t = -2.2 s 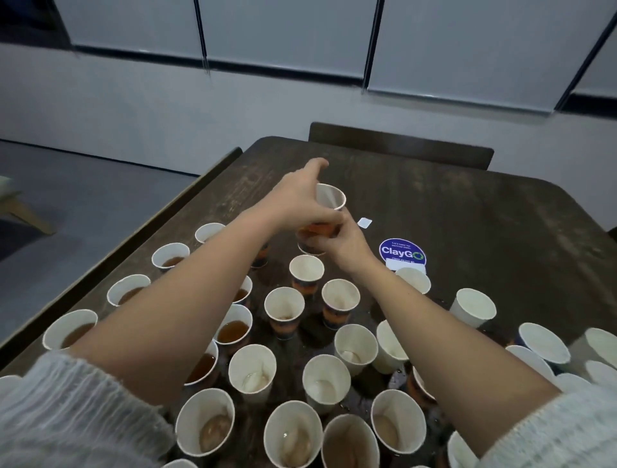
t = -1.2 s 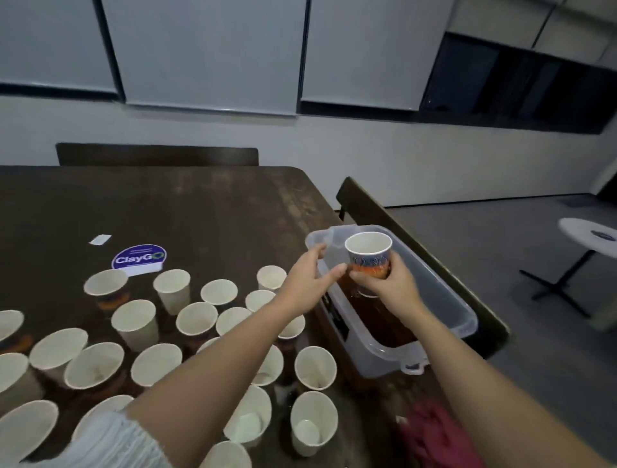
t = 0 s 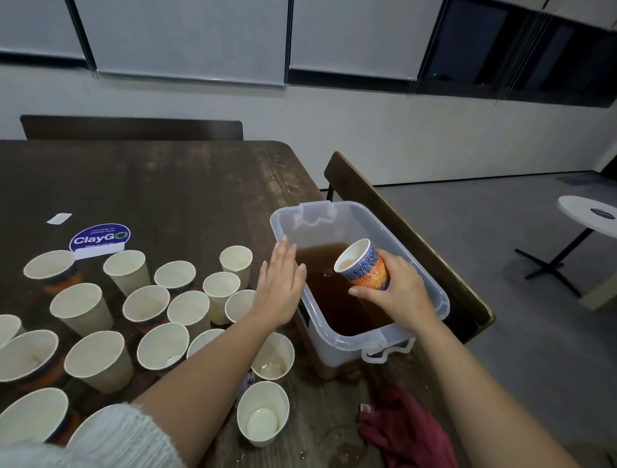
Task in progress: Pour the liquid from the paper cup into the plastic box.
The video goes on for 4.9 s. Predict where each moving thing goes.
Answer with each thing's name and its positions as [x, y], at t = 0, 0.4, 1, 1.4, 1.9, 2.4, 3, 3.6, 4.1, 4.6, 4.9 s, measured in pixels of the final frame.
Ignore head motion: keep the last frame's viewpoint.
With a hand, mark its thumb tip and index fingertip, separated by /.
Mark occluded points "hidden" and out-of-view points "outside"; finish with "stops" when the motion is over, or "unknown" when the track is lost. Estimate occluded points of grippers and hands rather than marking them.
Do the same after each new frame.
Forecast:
blue and orange paper cup: [363, 266] [362, 267] [363, 267] [363, 268] [363, 268] [363, 269] [363, 270] [363, 272] [362, 273] [290, 228] [75, 238]
left hand: [300, 263]/[294, 241] [299, 262]/[295, 241] [299, 263]/[295, 241] [300, 263]/[295, 241] [300, 263]/[295, 241] [300, 263]/[295, 242] [300, 262]/[295, 241] [299, 263]/[295, 242] [300, 263]/[294, 242] [245, 221]/[241, 206] [2, 235]/[22, 205]
right hand: [347, 286]/[372, 250] [348, 287]/[372, 250] [348, 286]/[373, 249] [348, 285]/[373, 247] [349, 285]/[373, 246] [350, 286]/[373, 244] [350, 289]/[373, 255] [351, 288]/[369, 251] [352, 289]/[369, 249] [272, 250]/[292, 214] [10, 277]/[70, 219]

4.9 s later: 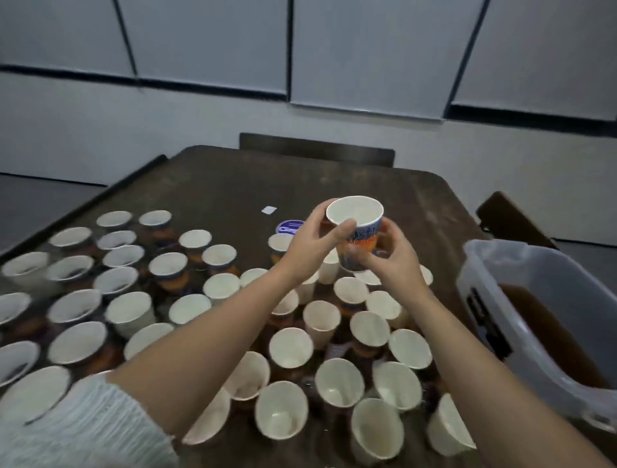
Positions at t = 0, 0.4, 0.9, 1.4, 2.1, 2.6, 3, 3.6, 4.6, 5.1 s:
blue and orange paper cup: [355, 230] [163, 277] [129, 359] [166, 380] [173, 398] [173, 398] [173, 398] [173, 398] hidden hidden
blue and orange paper cup: hidden outside outside outside outside [5, 375] [8, 359] [36, 276] [589, 295] [610, 325]
left hand: [360, 220]/[345, 202] [129, 271]/[138, 248] [84, 359]/[110, 333] [98, 408]/[132, 356] [63, 341]/[74, 317] outside/[36, 334] [13, 369]/[37, 321] [50, 277]/[66, 233] [582, 281]/[559, 242] [511, 300]/[502, 281]
right hand: [343, 247]/[364, 217] [130, 296]/[164, 242] [76, 379]/[111, 319] [125, 407]/[144, 344] [76, 340]/[107, 316] [8, 346]/[20, 336] [34, 338]/[46, 331] [34, 312]/[54, 271] [547, 308]/[582, 278] [582, 344]/[609, 313]

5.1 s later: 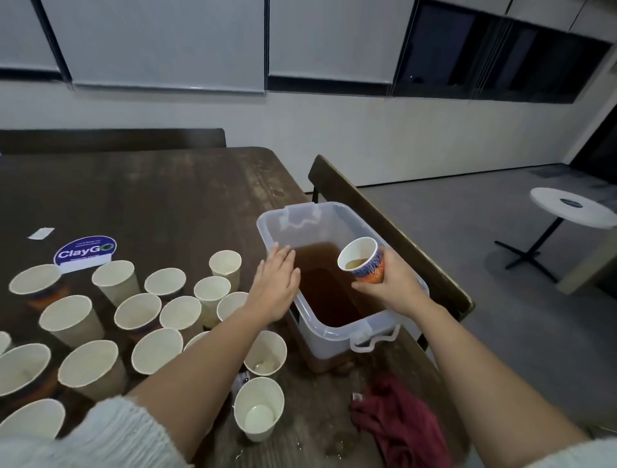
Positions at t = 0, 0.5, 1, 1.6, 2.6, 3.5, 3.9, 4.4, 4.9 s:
blue and orange paper cup: [363, 262] [356, 268] [355, 269] [354, 270] [353, 269] [353, 272] [354, 273] [354, 270] [74, 251]
left hand: [296, 265]/[292, 247] [293, 265]/[293, 247] [293, 266]/[293, 248] [293, 266]/[293, 248] [293, 266]/[294, 249] [293, 266]/[294, 249] [293, 266]/[294, 250] [302, 268]/[294, 249] [113, 228]/[100, 194]
right hand: [351, 285]/[367, 251] [346, 292]/[361, 257] [346, 292]/[361, 258] [345, 292]/[360, 257] [345, 291]/[361, 256] [344, 293]/[365, 252] [345, 292]/[362, 258] [346, 285]/[361, 250] [93, 269]/[138, 227]

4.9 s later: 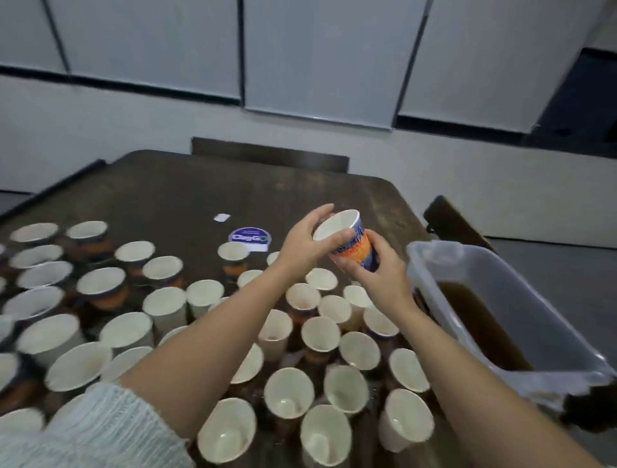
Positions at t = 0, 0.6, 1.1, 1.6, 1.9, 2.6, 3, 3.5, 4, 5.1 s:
blue and orange paper cup: [348, 241] outside outside outside outside outside hidden hidden hidden hidden
blue and orange paper cup: hidden [9, 338] [9, 338] outside outside [108, 234] [329, 231] [504, 294] [498, 319] [484, 320]
left hand: [352, 230]/[335, 203] outside outside outside outside [107, 259]/[88, 241] [336, 253]/[318, 236] [463, 303]/[435, 268] [444, 298]/[431, 271] [443, 296]/[432, 271]
right hand: [338, 256]/[353, 232] outside outside outside outside [53, 241]/[85, 194] [311, 224]/[328, 208] [492, 284]/[516, 265] [483, 318]/[501, 294] [473, 324]/[490, 300]

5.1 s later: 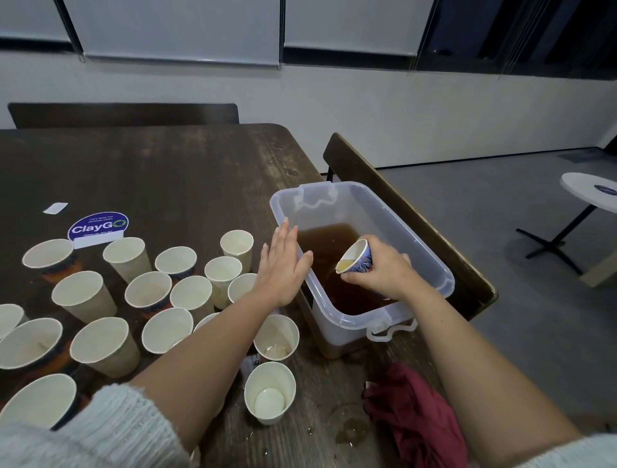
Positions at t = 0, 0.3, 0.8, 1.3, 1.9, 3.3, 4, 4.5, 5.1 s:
blue and orange paper cup: [358, 261] [357, 261] [357, 261] [357, 262] [357, 265] [308, 217] outside outside outside
left hand: [306, 249]/[295, 223] [306, 249]/[295, 222] [305, 249]/[296, 222] [306, 249]/[296, 223] [306, 249]/[295, 223] [248, 210]/[247, 194] outside outside outside
right hand: [339, 270]/[356, 240] [339, 272]/[356, 240] [340, 274]/[355, 240] [340, 275]/[355, 242] [340, 278]/[354, 240] [288, 211]/[312, 179] outside outside outside

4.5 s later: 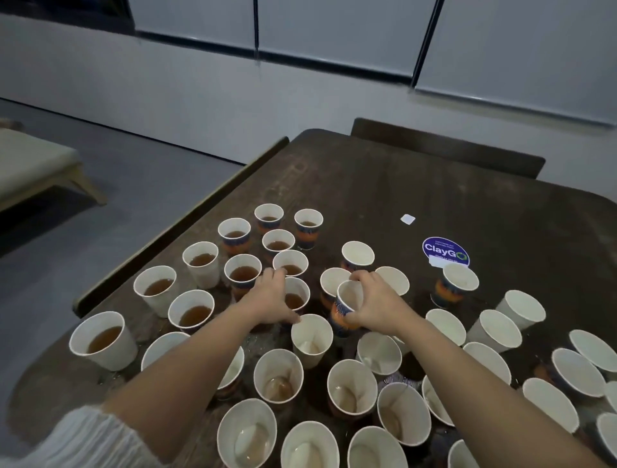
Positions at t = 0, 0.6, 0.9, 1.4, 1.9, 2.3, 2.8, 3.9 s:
blue and orange paper cup: [348, 305] [345, 322] [346, 325] [346, 325] [346, 325] hidden hidden hidden
blue and orange paper cup: [294, 297] [292, 303] [291, 306] [281, 300] [413, 280] outside outside outside
left hand: [301, 318]/[284, 271] [304, 286]/[294, 278] [287, 323]/[300, 282] [282, 313]/[292, 275] [430, 301]/[441, 247] outside outside outside
right hand: [339, 315]/[349, 277] [333, 332]/[347, 283] [344, 319]/[355, 275] [339, 315]/[349, 271] [395, 311]/[406, 268] outside outside outside

